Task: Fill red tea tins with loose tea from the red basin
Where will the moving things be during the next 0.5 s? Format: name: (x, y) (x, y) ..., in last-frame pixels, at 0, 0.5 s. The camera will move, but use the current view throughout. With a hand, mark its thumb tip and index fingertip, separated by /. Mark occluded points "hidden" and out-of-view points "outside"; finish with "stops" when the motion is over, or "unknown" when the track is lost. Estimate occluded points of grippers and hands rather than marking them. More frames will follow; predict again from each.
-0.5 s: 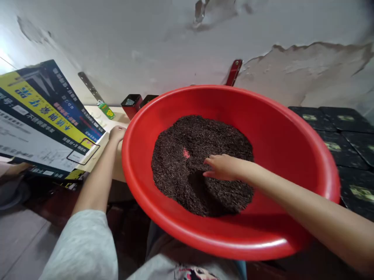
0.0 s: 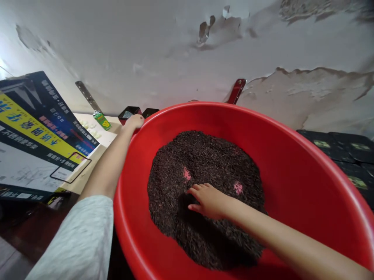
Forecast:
right hand: (190, 209)/(189, 195) (194, 215)/(194, 202)

